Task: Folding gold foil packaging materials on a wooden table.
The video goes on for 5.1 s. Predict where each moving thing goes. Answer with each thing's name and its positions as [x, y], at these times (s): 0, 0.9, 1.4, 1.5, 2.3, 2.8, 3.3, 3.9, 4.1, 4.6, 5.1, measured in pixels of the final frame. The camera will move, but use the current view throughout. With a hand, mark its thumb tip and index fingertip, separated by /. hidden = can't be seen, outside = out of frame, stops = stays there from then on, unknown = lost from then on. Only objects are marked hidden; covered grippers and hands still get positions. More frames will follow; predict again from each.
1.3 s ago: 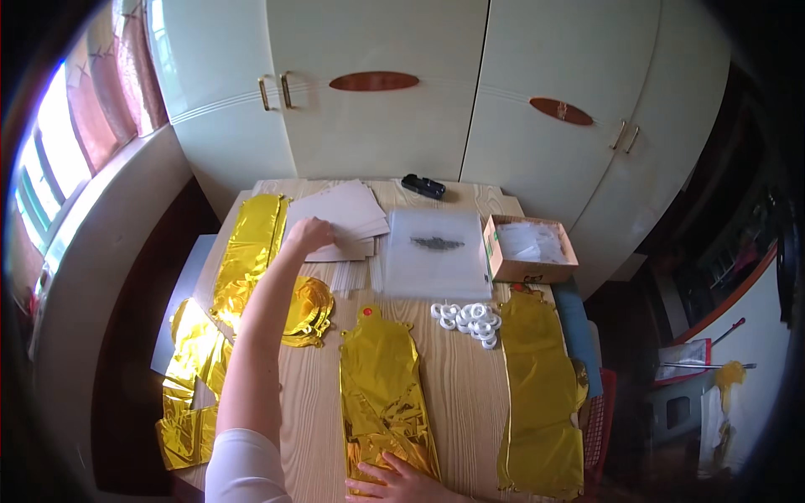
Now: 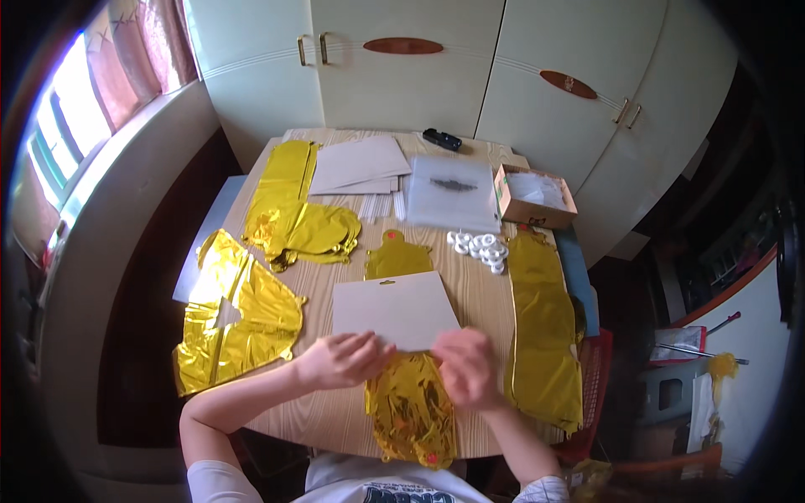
grey cardboard backing card with hang slot: [394, 312] [397, 336] [396, 333] [397, 332] [398, 334] [397, 333] [395, 334] [337, 322] stops
long gold foil balloon with red valve dots: [407, 371] [407, 371] [407, 371] [407, 371] [407, 371] [407, 371] [407, 371] [407, 371] [389, 400] [404, 343] [398, 338]
left hand: [372, 356]/[389, 341] [390, 356]/[405, 330] [389, 361]/[407, 326] [387, 360]/[407, 326] [391, 357]/[411, 339] stops
right hand: [437, 368]/[428, 350] [441, 351]/[435, 334] stops

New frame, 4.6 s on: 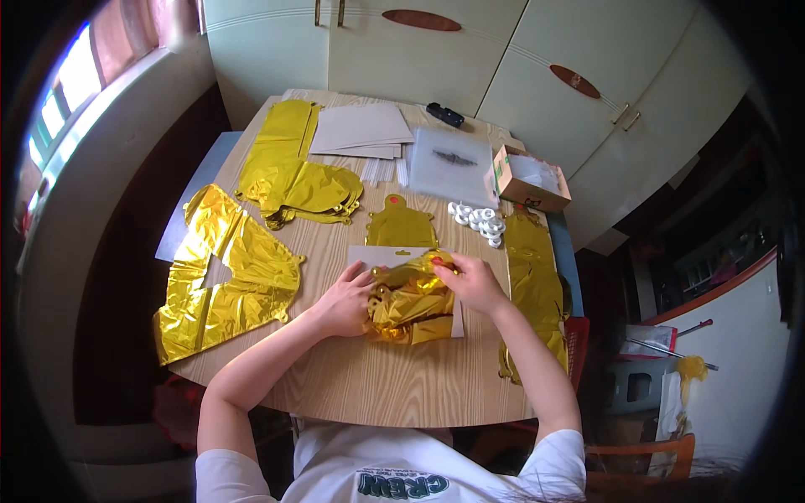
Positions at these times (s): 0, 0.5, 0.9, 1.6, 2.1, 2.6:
left hand: [376, 320]/[391, 298] [367, 319]/[376, 306] [374, 320]/[387, 302] [362, 335]/[372, 305] [409, 399]/[411, 338] unknown
right hand: [437, 269]/[438, 270] [427, 351]/[452, 283] [425, 337]/[454, 290] stops

